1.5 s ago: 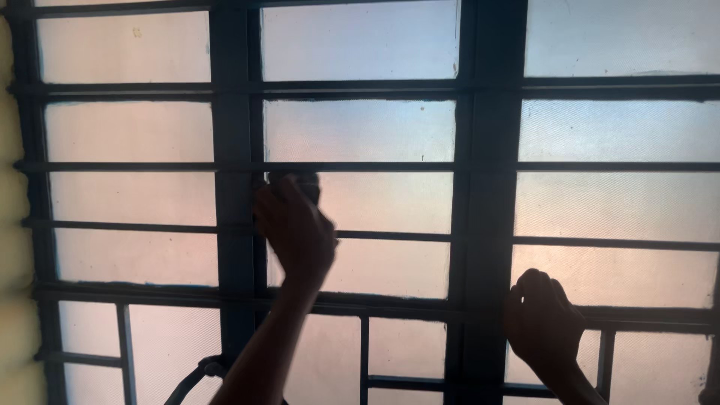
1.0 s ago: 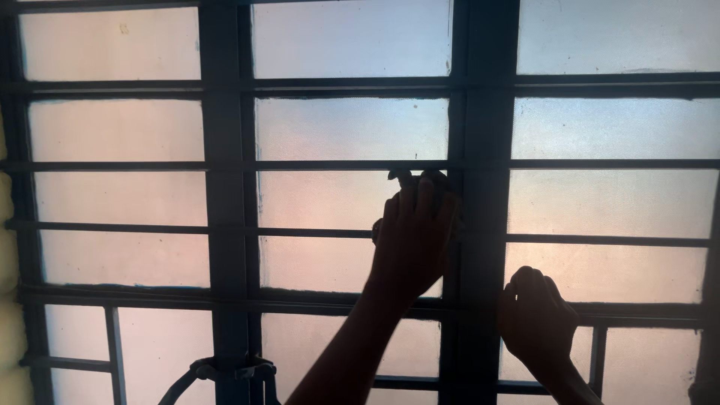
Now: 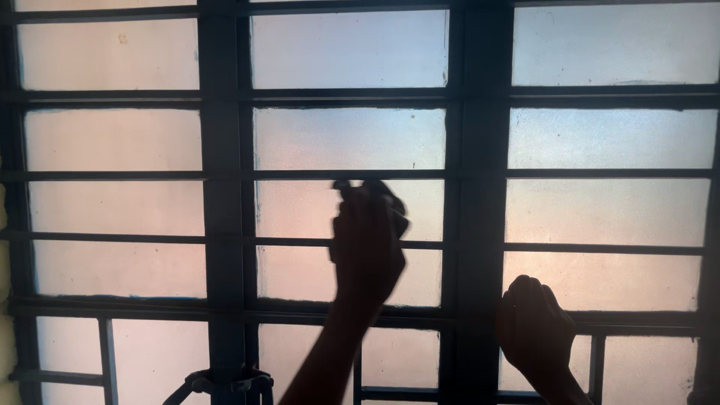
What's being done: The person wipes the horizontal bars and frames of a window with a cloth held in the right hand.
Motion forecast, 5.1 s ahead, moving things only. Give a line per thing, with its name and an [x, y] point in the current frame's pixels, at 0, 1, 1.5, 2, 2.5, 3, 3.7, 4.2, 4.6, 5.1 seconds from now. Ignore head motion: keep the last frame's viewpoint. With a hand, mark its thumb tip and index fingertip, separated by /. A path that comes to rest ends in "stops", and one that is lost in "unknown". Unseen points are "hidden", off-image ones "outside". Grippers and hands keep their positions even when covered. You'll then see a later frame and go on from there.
dark crumpled cleaning cloth: [377, 205] [355, 206] [366, 206] [307, 206] [404, 205] [283, 204] [340, 205] [286, 202] [407, 199] [311, 204]
left hand: [393, 221]/[382, 199] [365, 219]/[353, 194] [377, 226]/[367, 201] [317, 221]/[307, 198] [413, 227]/[407, 207] [290, 222]/[280, 194] [344, 228]/[344, 202] [290, 220]/[279, 195] [417, 217]/[402, 186] [324, 217]/[305, 191]

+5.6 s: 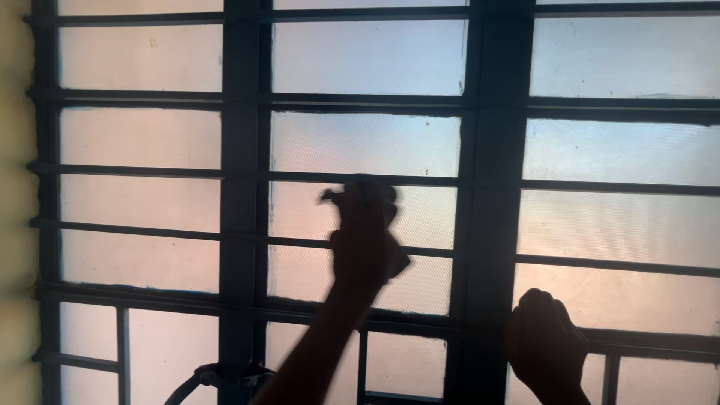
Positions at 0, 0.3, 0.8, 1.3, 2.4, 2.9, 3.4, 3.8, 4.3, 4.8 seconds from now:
dark crumpled cleaning cloth: [371, 206] [435, 205] [309, 215] [426, 218] [426, 221] [295, 216] [373, 211] [317, 206] [341, 208] [310, 201]
left hand: [390, 217]/[383, 185] [452, 236]/[450, 198] [321, 227]/[313, 194] [431, 240]/[430, 203] [433, 241]/[426, 211] [303, 227]/[285, 197] [411, 234]/[357, 186] [338, 222]/[312, 202] [377, 233]/[335, 185] [318, 226]/[292, 199]

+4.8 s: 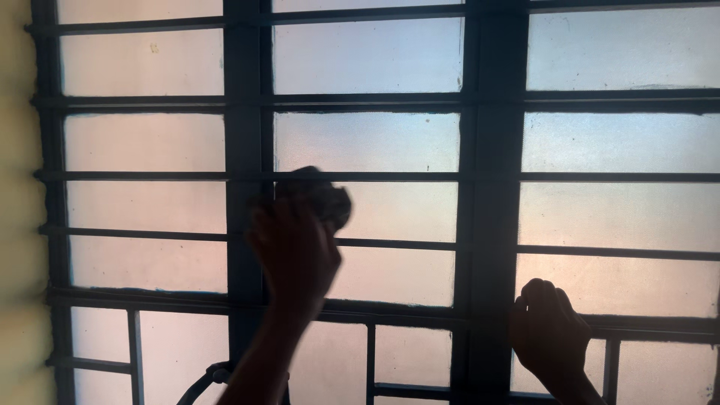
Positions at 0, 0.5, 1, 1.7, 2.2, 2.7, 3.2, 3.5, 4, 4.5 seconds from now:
dark crumpled cleaning cloth: [314, 198] [379, 204] [360, 202] [415, 201] [432, 201] [437, 202] [386, 203] [403, 207] [388, 202] [448, 208]
left hand: [322, 222]/[296, 196] [394, 228]/[380, 191] [376, 218]/[356, 192] [433, 223]/[425, 201] [426, 235]/[437, 203] [467, 236]/[461, 217] [390, 224]/[391, 193] [409, 232]/[416, 203] [393, 221]/[392, 195] [479, 226]/[473, 212]

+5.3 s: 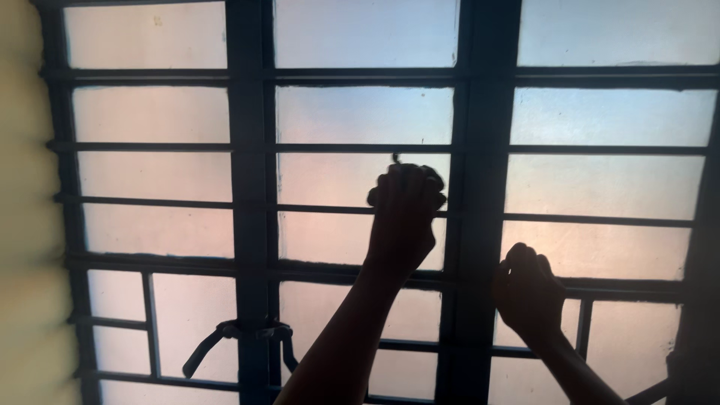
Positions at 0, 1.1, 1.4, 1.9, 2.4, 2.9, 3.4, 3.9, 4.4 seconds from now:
dark crumpled cleaning cloth: [414, 183] [389, 182] [370, 192] [410, 193] [351, 186] [407, 192] [357, 193] [408, 189] [384, 192]
left hand: [430, 196]/[431, 186] [398, 190]/[395, 186] [351, 192]/[343, 193] [296, 205]/[289, 207] [296, 201]/[286, 201] [293, 203]/[286, 198] [294, 198]/[285, 202] stops
right hand: [506, 263]/[510, 273] [374, 219]/[398, 158] [361, 213]/[371, 173] [422, 201]/[439, 183] [337, 207]/[342, 186] [414, 217]/[419, 186] [361, 219]/[369, 175] [418, 208]/[429, 179] [395, 214]/[401, 176]

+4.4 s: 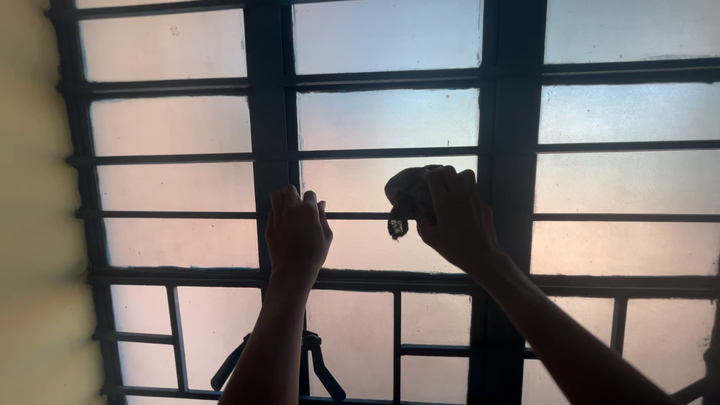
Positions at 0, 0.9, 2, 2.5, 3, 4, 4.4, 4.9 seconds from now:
dark crumpled cleaning cloth: [412, 194] [441, 184] [319, 186] [413, 177] [433, 178] [431, 190] [437, 183] [390, 193]
right hand: [424, 216]/[429, 177] [451, 197]/[460, 162] [319, 212]/[311, 176] [420, 205]/[422, 167] [437, 207]/[446, 168] [437, 225]/[442, 183] [448, 207]/[449, 166] [400, 226]/[395, 182]

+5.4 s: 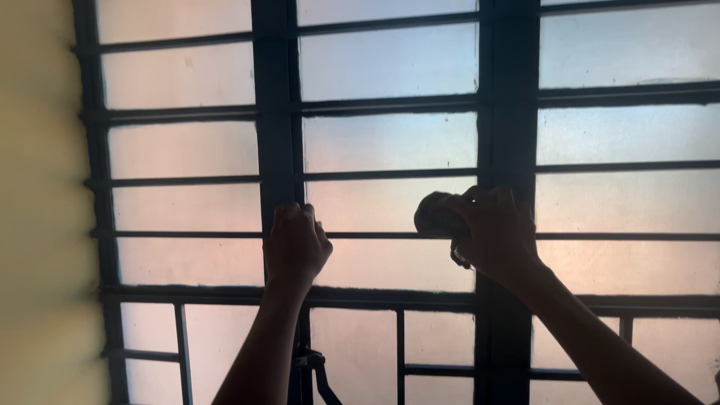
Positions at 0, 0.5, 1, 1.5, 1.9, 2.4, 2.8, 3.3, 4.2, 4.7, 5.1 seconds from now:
dark crumpled cleaning cloth: [440, 217] [378, 217] [423, 217] [370, 217] [384, 222] [340, 205] [308, 213] [374, 223] [392, 225] [319, 224] [402, 227]
left hand: [315, 225]/[309, 223] [315, 224]/[306, 222] [317, 225]/[309, 223] [313, 226]/[307, 224] [317, 228]/[310, 229] [314, 233]/[308, 237] [319, 232]/[311, 229] [309, 229]/[306, 232] [301, 219]/[303, 235] [302, 215]/[299, 221] [317, 225]/[308, 223]
right hand: [460, 245]/[445, 203] [393, 240]/[384, 206] [439, 240]/[430, 201] [382, 232]/[376, 189] [396, 242]/[391, 208] [356, 224]/[357, 188] [311, 230]/[315, 204] [391, 251]/[390, 213] [400, 256]/[407, 220] [332, 247]/[328, 215] [423, 258]/[418, 216]

